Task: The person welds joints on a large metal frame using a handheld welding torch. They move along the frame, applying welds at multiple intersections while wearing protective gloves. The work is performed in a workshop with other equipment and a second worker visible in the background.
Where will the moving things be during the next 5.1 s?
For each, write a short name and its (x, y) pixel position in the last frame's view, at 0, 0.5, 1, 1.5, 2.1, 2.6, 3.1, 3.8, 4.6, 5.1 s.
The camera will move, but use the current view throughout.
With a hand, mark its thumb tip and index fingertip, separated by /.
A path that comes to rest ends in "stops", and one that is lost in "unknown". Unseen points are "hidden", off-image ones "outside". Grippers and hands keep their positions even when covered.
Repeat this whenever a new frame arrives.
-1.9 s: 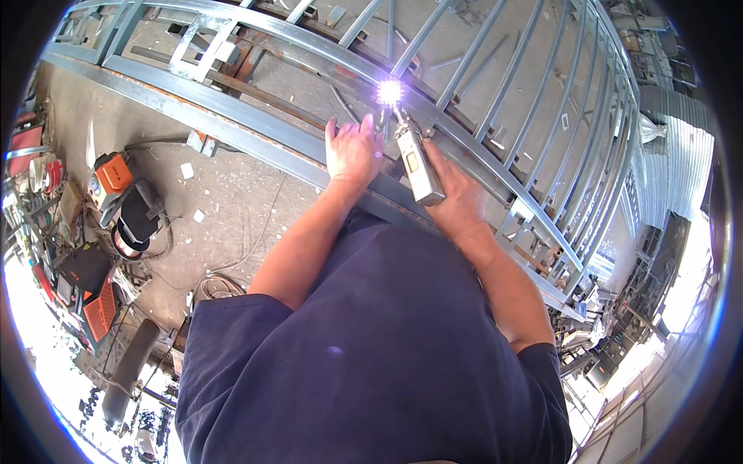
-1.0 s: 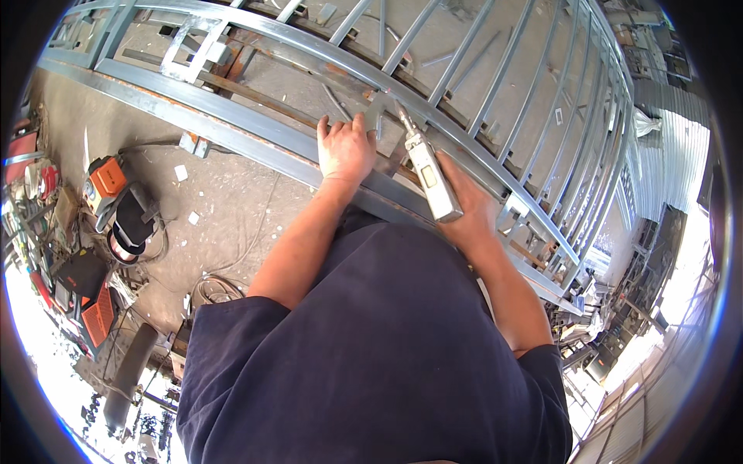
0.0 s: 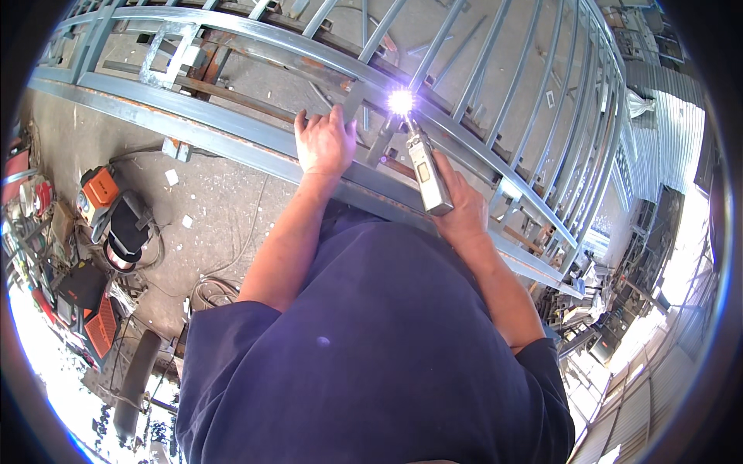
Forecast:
silver handheld welding torch with red-taped grip: (427, 174) (430, 176) (452, 184) (414, 144) (412, 138) (413, 137) (418, 139) (455, 169) stops
left hand: (352, 123)/(339, 110) (352, 124)/(337, 109) (325, 123)/(304, 97) (241, 148)/(231, 165) (236, 150)/(224, 172) stops
right hand: (429, 200)/(437, 149) (431, 200)/(441, 151) (450, 209)/(457, 157) (422, 172)/(403, 142) (422, 169)/(401, 149) (420, 166)/(399, 148) (423, 168)/(407, 152) (465, 199)/(448, 182) stops

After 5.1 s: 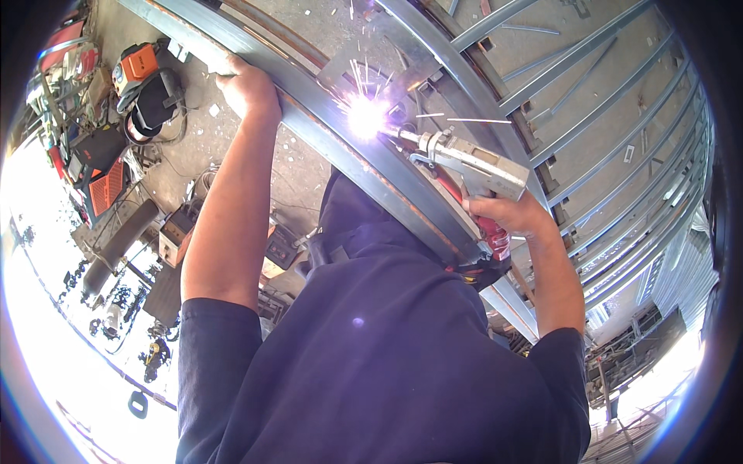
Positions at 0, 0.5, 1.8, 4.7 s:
silver handheld welding torch with red-taped grip: (477, 167) (479, 170) (467, 186) hidden
left hand: (230, 56)/(223, 75) (231, 54)/(222, 73) (233, 53)/(228, 69) (478, 280)/(487, 260)
right hand: (467, 205)/(462, 176) (468, 209)/(463, 185) (452, 223)/(454, 186) unknown

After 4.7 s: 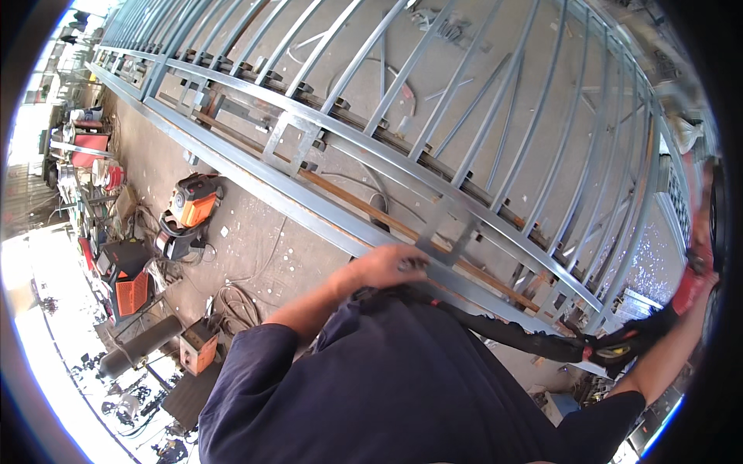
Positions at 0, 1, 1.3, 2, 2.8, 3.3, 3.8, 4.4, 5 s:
silver handheld welding torch with red-taped grip: hidden (402, 86) (397, 86) (396, 85) (400, 88) (431, 92) (451, 124) (448, 120) (448, 119)
left hand: (422, 275)/(428, 258) (372, 83)/(358, 89) (373, 82)/(359, 87) (370, 87)/(359, 89) (369, 84)/(358, 87) (366, 84)/(355, 83) (406, 108)/(398, 105) stops

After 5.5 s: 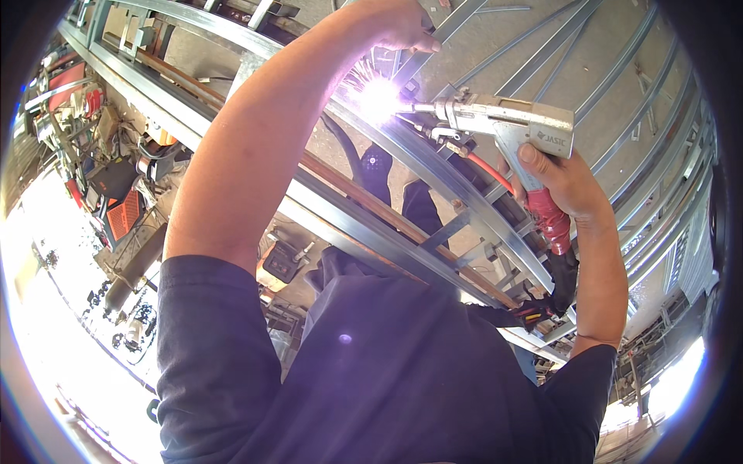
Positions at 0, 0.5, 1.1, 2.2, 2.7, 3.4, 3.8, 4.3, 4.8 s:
silver handheld welding torch with red-taped grip: (512, 123) (529, 137) (553, 187) (550, 186) (566, 206) (584, 230) (573, 231) stops
left hand: (433, 48)/(426, 37) (430, 42)/(422, 30) (493, 103)/(474, 81) (492, 102)/(475, 83) (490, 99)/(473, 82) (536, 115)/(524, 83) (528, 144)/(511, 121) (531, 145)/(510, 131) (530, 143)/(512, 128)
right hand: (519, 148)/(502, 130) (534, 161)/(520, 135) (559, 213)/(543, 189) (554, 211)/(538, 182) unknown

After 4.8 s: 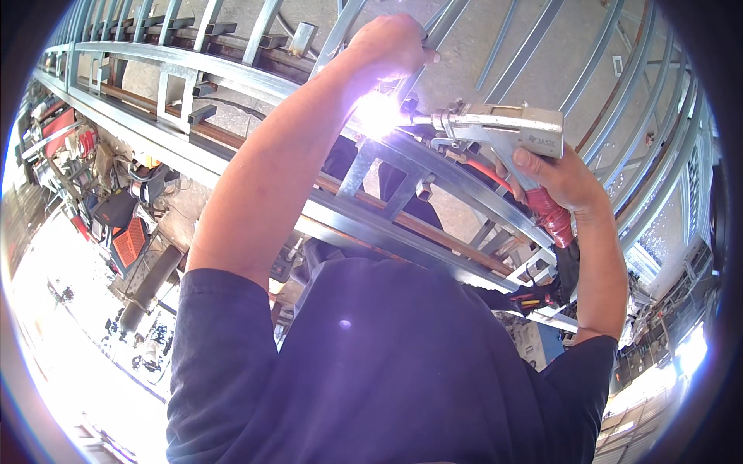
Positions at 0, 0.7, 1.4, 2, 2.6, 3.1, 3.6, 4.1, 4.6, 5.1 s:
silver handheld welding torch with red-taped grip: (505, 130) (511, 136) (557, 183) (551, 178) (550, 176) (551, 174) (553, 176) (556, 179) (584, 210) (575, 222)
left hand: (435, 57)/(415, 51) (435, 61)/(416, 45) (488, 102)/(466, 86) (484, 98)/(463, 84) (484, 99)/(463, 83) (483, 100)/(464, 81) (483, 100)/(463, 83) (483, 98)/(463, 82) (482, 92)/(459, 76) (527, 132)/(507, 118)
right hand: (513, 155)/(495, 135) (518, 161)/(503, 146) (566, 210)/(550, 188) (561, 202)/(542, 185) (559, 200)/(541, 185) (560, 198)/(539, 184) (563, 199)/(542, 185) (567, 204)/(545, 186) (589, 235)/(574, 216) (580, 244)/(565, 227)

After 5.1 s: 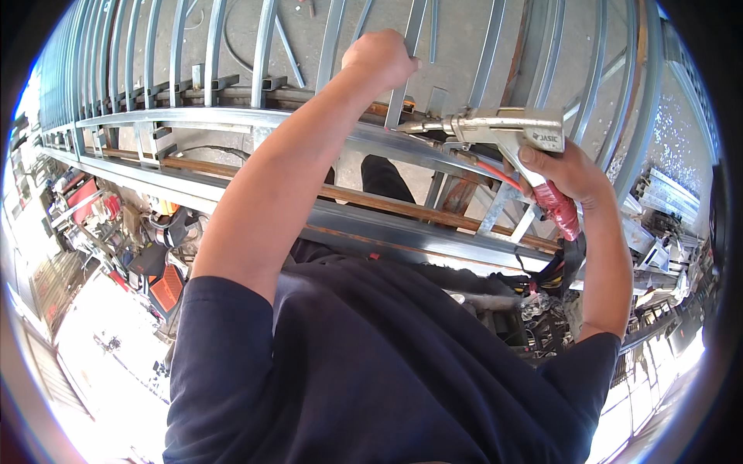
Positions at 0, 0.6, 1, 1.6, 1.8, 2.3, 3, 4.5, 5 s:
silver handheld welding torch with red-taped grip: (511, 131) (493, 115) (496, 116) (499, 119) (502, 120) (507, 124) (480, 187) (294, 191) (295, 189)
left hand: (419, 64)/(398, 62) (415, 68)/(394, 64) (414, 68)/(396, 64) (415, 68)/(395, 63) (414, 69)/(392, 66) (415, 69)/(395, 65) (287, 162)/(253, 146) (304, 161)/(269, 127) (305, 159)/(271, 128)
right hand: (519, 151)/(512, 146) (506, 135)/(497, 138) (506, 136)/(495, 130) (511, 139)/(499, 136) (513, 139)/(499, 134) (516, 144)/(505, 140) (477, 239)/(481, 167) (308, 208)/(288, 172) (309, 207)/(290, 170)

